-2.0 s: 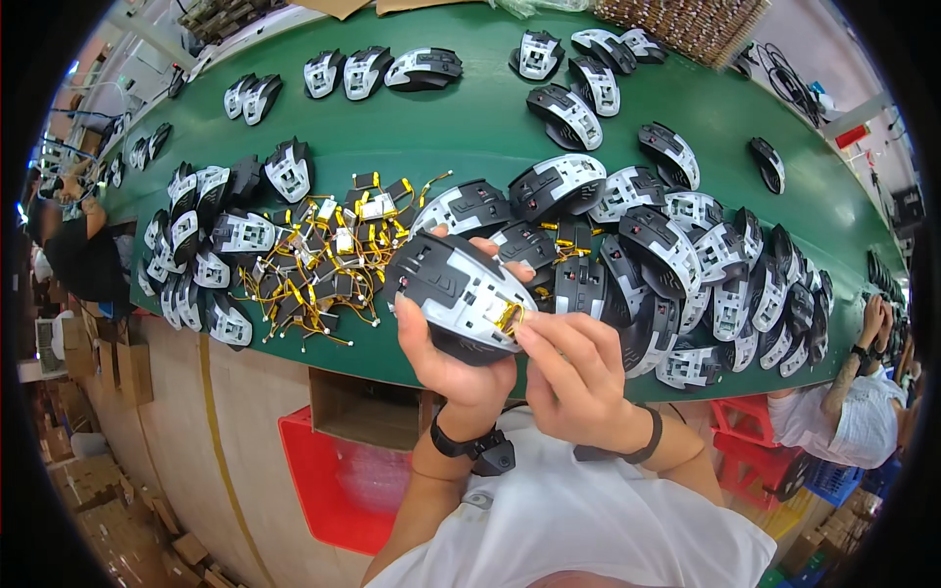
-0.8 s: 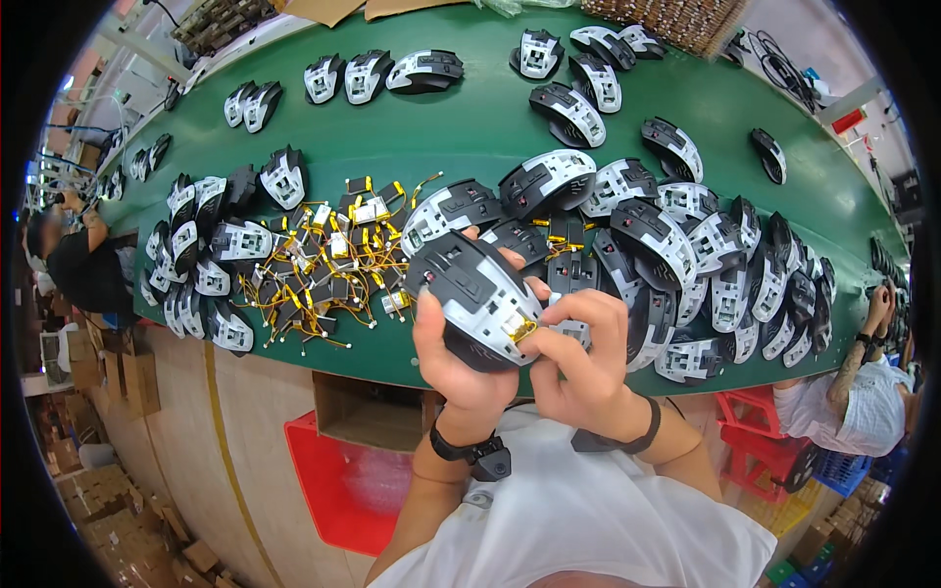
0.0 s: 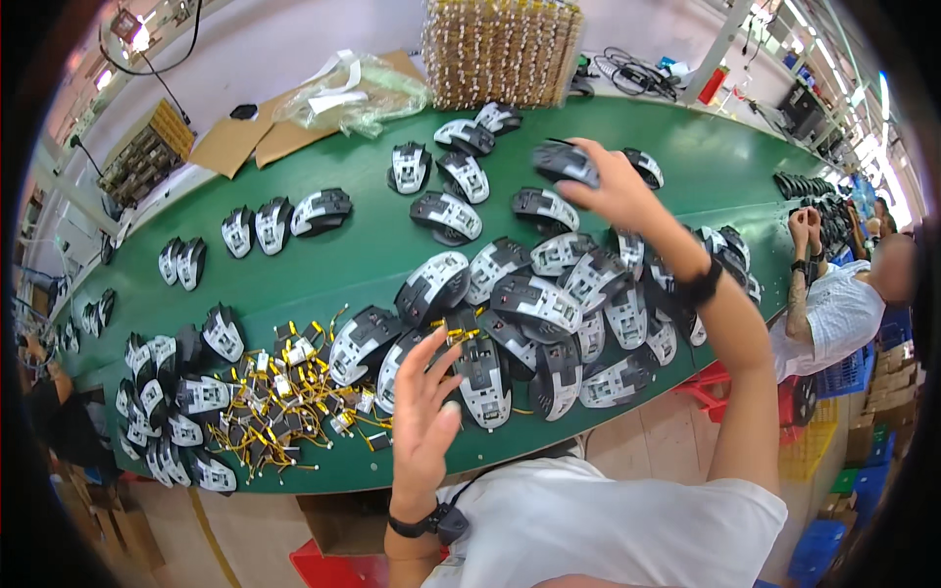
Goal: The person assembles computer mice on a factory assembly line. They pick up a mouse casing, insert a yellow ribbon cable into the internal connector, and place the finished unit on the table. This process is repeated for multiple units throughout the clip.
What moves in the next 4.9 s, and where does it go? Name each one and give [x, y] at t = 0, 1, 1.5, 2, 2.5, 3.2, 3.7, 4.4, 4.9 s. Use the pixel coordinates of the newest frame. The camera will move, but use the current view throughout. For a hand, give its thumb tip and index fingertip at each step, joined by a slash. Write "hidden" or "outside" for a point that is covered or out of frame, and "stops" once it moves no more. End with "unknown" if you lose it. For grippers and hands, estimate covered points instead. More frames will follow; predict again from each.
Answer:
black and silver mouse casing: [566, 163] [581, 225] stops
black and silver mouse casing: [545, 210] [349, 418] [308, 472] [315, 468] [319, 468] [361, 440] [378, 428] [391, 424] [403, 420]
small battery with yellow cable: hidden hidden hidden hidden [385, 447] [416, 431] hidden hidden hidden
left hand: [454, 406]/[427, 335] [332, 459]/[309, 366] [262, 503]/[269, 431] [269, 494]/[279, 428] [273, 493]/[285, 426] [300, 461]/[337, 390] [315, 437]/[364, 375] [326, 422]/[378, 371] [334, 411]/[390, 369]
right hand: [565, 190]/[574, 146] [379, 455]/[326, 399] [408, 455]/[390, 440] [396, 454]/[390, 439] [384, 455]/[386, 445] [426, 444]/[413, 433] [453, 446]/[441, 439] [446, 453]/[428, 438] [451, 446]/[437, 434]

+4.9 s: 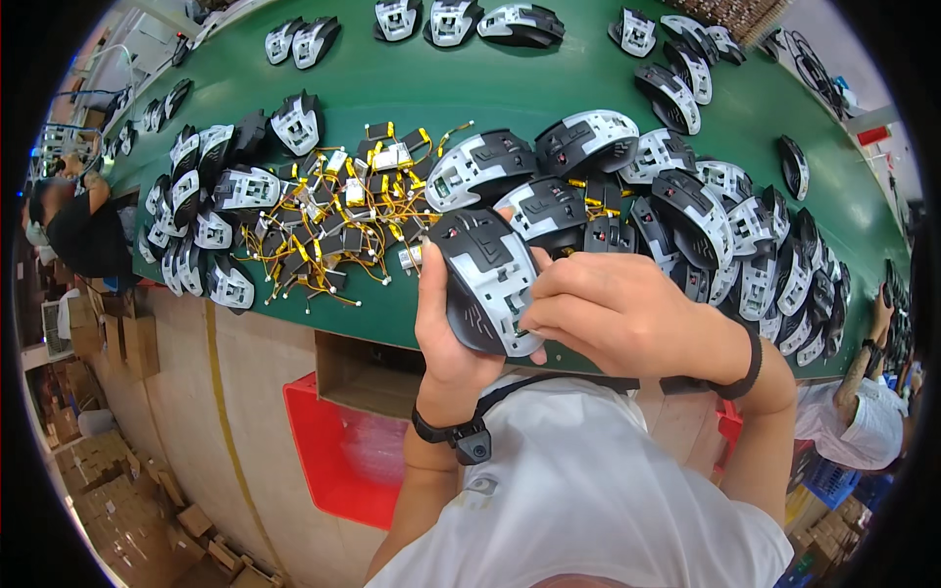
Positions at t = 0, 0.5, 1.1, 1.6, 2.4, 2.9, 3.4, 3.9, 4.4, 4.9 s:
black and silver mouse casing: [487, 282] [486, 270] [484, 270] [486, 272] [489, 275] [486, 286] [449, 271] [493, 276] [476, 264] [481, 258]
small battery with yellow cable: hidden hidden [558, 321] [557, 323] [555, 326] [574, 320] [591, 314] [580, 246] [533, 256] [527, 322]
left hand: [411, 244]/[505, 212] [409, 242]/[500, 200] [392, 290]/[475, 186] [388, 319]/[471, 187] [376, 323]/[477, 187] [385, 313]/[472, 193] [349, 294]/[435, 188] [408, 308]/[478, 192] [394, 261]/[478, 191] [401, 243]/[499, 186]
right hand: [555, 340]/[548, 318] [570, 335]/[554, 305] [564, 327]/[546, 301] [543, 317]/[531, 336] [555, 330]/[547, 353] [538, 340]/[533, 356] [583, 338]/[571, 302] [586, 272]/[575, 280] [561, 292]/[563, 252] [537, 347]/[537, 318]

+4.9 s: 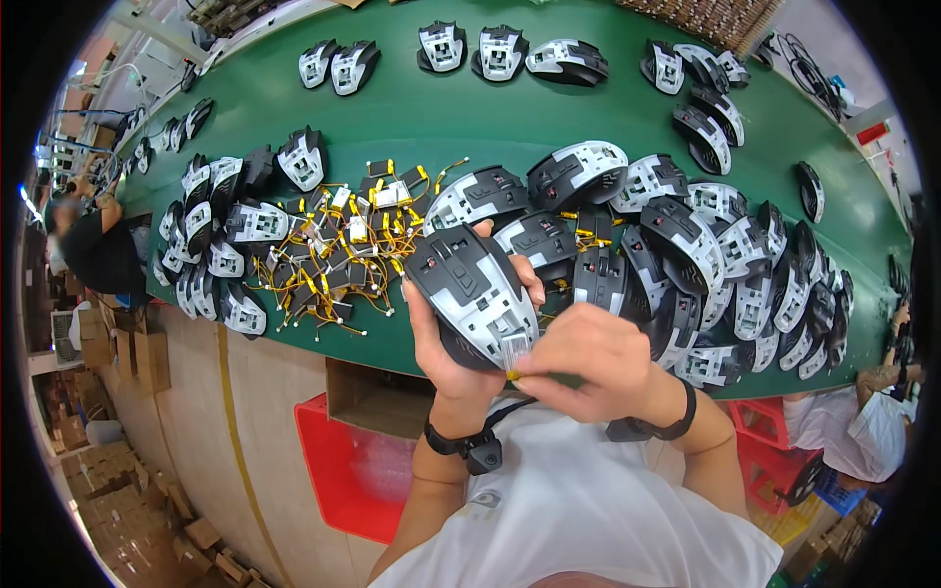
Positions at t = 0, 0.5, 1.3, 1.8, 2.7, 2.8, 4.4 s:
black and silver mouse casing: [472, 295] [487, 301] [501, 305] [490, 291] [461, 282] [461, 281] [619, 287]
small battery with yellow cable: [515, 354] [520, 363] [539, 348] [530, 327] [501, 303] [503, 304] hidden
left hand: [399, 283]/[488, 227] [420, 275]/[516, 234] [429, 289]/[519, 235] [414, 278]/[502, 223] [387, 287]/[455, 215] [388, 286]/[456, 215] [583, 318]/[578, 201]
right hand: [525, 376]/[523, 351] [545, 393]/[534, 382] [546, 361]/[557, 340] [561, 354]/[557, 324] [531, 354]/[517, 314] [532, 356]/[518, 317] [598, 360]/[642, 216]

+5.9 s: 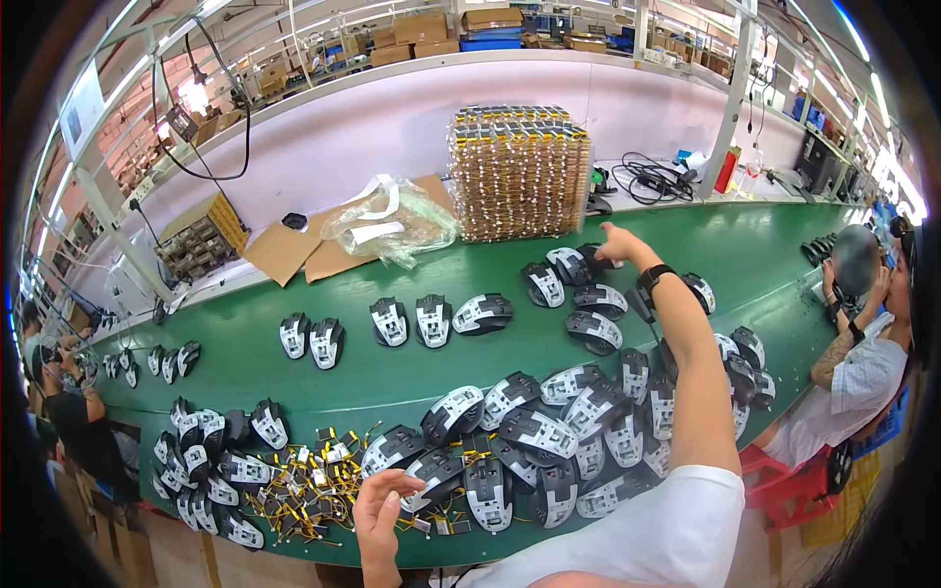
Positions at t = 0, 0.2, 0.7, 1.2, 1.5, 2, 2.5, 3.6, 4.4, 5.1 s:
black and silver mouse casing: [482, 313] [482, 313] [484, 308] [487, 302] [488, 298] [153, 442] [169, 497] [179, 484] hidden hidden
black and silver mouse casing: [597, 259] [601, 264] [582, 259] [581, 262] [585, 253] [433, 221] [201, 313] [170, 427] hidden hidden
black and silver mouse casing: [388, 320] [388, 320] [388, 320] [388, 320] [388, 320] [388, 320] [388, 320] [388, 320] [388, 320] [413, 315]
left hand: [395, 495]/[399, 472] [417, 485]/[419, 461] [509, 309]/[501, 291] [518, 326]/[508, 298] [506, 309]/[485, 282] [148, 436]/[140, 440] [159, 486]/[157, 501] [157, 491]/[166, 502] [105, 342]/[106, 333] [448, 312]/[426, 283]
right hand: [597, 260]/[602, 227] [588, 268]/[588, 241] [566, 263]/[568, 254] [577, 264]/[569, 238] [579, 248]/[575, 225] [462, 210]/[441, 173] [243, 292]/[227, 256] [159, 427]/[165, 396] [473, 270]/[494, 256] [554, 284]/[547, 253]

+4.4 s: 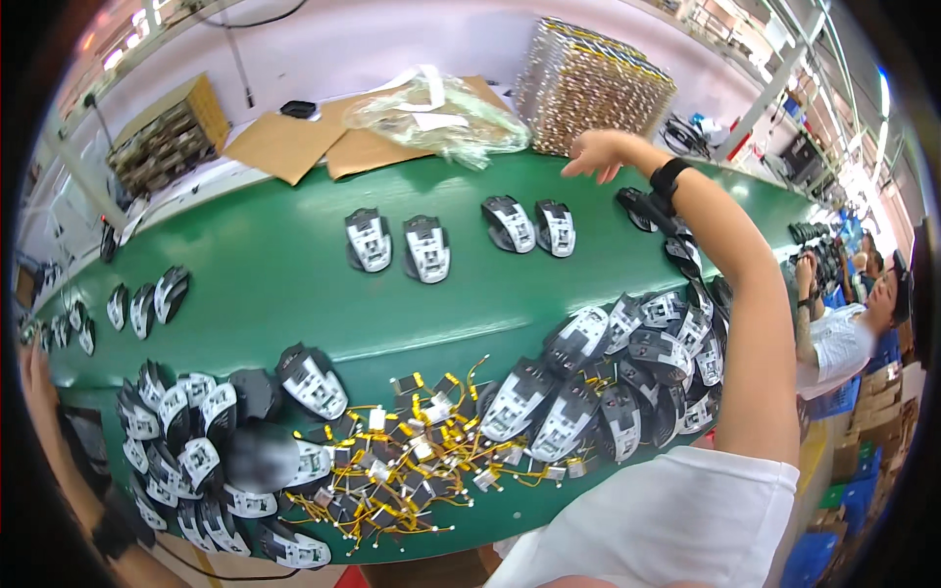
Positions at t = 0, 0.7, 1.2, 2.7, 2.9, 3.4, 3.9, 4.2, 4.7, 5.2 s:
black and silver mouse casing: [509, 223] [512, 220] [515, 218] [643, 310] [636, 308] stops
black and silver mouse casing: [554, 228] [554, 228] [542, 205] [683, 328] stops
black and silver mouse casing: [637, 209] [637, 209] [618, 206] [718, 324] [716, 322] [720, 312] stops
black and silver mouse casing: hidden [639, 216] [619, 183] [724, 309] [720, 304] [764, 292] [747, 321] stops
left hand: [40, 305]/[41, 290] [511, 222]/[485, 187] [521, 228]/[503, 176] [654, 332]/[656, 288] [658, 328]/[653, 284] [668, 325]/[644, 285] [671, 290]/[639, 267] [663, 273]/[631, 257] [623, 239]/[603, 228] [594, 226]/[572, 216]
right hand: [560, 178]/[571, 168] [618, 206]/[607, 175] [621, 204]/[600, 164] [736, 332]/[717, 304] [736, 327]/[708, 299] [765, 311]/[757, 283] [741, 331]/[755, 315] [742, 355]/[754, 341] [730, 370]/[748, 352] [742, 371]/[753, 354]

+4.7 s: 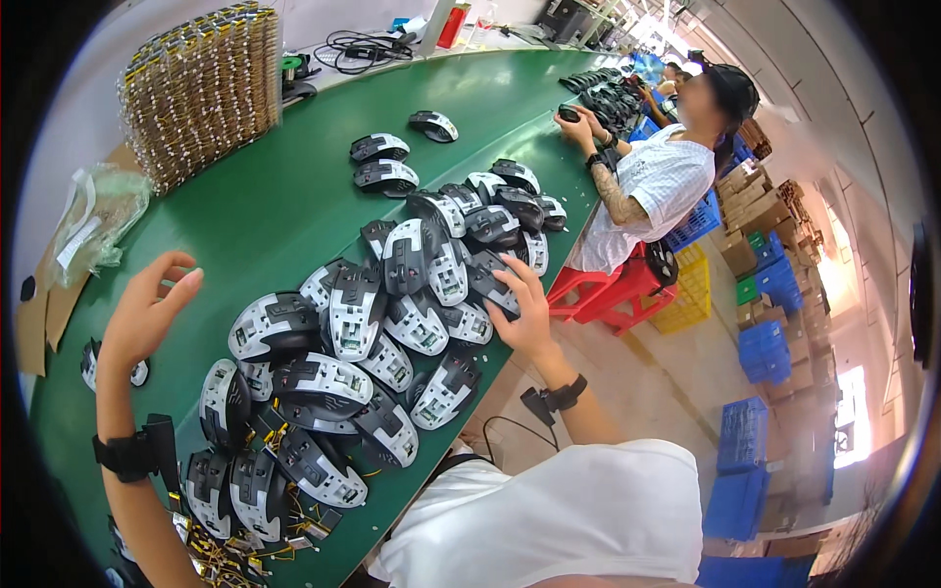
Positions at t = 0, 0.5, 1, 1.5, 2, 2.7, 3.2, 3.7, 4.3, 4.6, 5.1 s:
black and silver mouse casing: [93, 365] [93, 365] [93, 365] [101, 363] [99, 351] [247, 453] [256, 437] stops
black and silver mouse casing: [137, 370] [137, 370] [137, 370] [136, 352] [126, 318] [286, 477] outside outside outside outside outside
left hand: [192, 281]/[188, 271] [159, 292]/[154, 286] [117, 360]/[100, 340] [131, 342]/[106, 327] [116, 352]/[85, 311] [294, 516]/[188, 419] outside outside outside outside/[270, 551] outside/[221, 553]
right hand: [487, 301]/[497, 271] [502, 297]/[509, 269] [359, 167]/[355, 153] [136, 360]/[134, 301] [137, 322]/[120, 284] [345, 474]/[230, 397] [337, 553]/[319, 554] [327, 536]/[318, 539] [285, 546]/[290, 546] [306, 542]/[291, 532] [330, 556]/[328, 548]

